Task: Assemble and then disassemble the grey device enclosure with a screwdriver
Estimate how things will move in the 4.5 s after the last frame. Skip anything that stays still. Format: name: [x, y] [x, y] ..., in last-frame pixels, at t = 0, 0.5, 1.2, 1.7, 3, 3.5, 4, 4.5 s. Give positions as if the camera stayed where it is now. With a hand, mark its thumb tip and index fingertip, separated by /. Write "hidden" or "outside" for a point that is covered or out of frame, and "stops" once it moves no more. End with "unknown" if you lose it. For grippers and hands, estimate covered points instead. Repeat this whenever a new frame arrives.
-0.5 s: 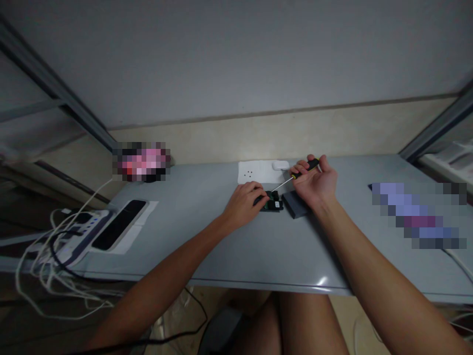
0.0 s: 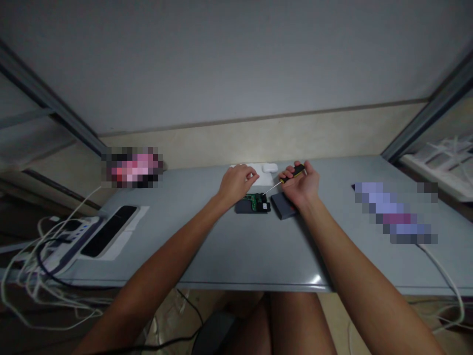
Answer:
black and yellow screwdriver: [287, 177] [288, 177] [257, 166] [253, 174] [287, 166] [293, 163] [293, 165] [297, 163]
green circuit board: [259, 203] [259, 203] [259, 203] [259, 203] [259, 203] [261, 203] [268, 210] [270, 225]
left hand: [257, 176]/[255, 179] [262, 177]/[261, 176] [241, 196]/[246, 197] [241, 197]/[246, 197] [254, 175]/[256, 177] [270, 213]/[268, 193] [281, 226]/[279, 199] [278, 228]/[278, 209]
right hand: [304, 159]/[299, 165] [303, 160]/[299, 165] [270, 133]/[264, 154] [265, 147]/[259, 162] [311, 143]/[302, 154] [318, 138]/[308, 149] [318, 142]/[309, 153] [284, 174]/[291, 167]

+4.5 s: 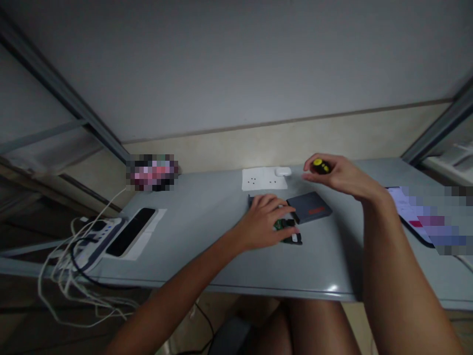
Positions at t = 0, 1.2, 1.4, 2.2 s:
black and yellow screwdriver: [316, 167] [295, 179] [294, 179] [286, 182]
grey enclosure cover with red lettering: [309, 207] [295, 198] [294, 198] [287, 198]
left hand: [296, 232]/[295, 213] [254, 200]/[258, 202] [255, 200]/[258, 202] [294, 245]/[294, 227]
right hand: [302, 177]/[309, 170] [289, 194]/[286, 184] [287, 193]/[285, 184] [282, 193]/[278, 186]

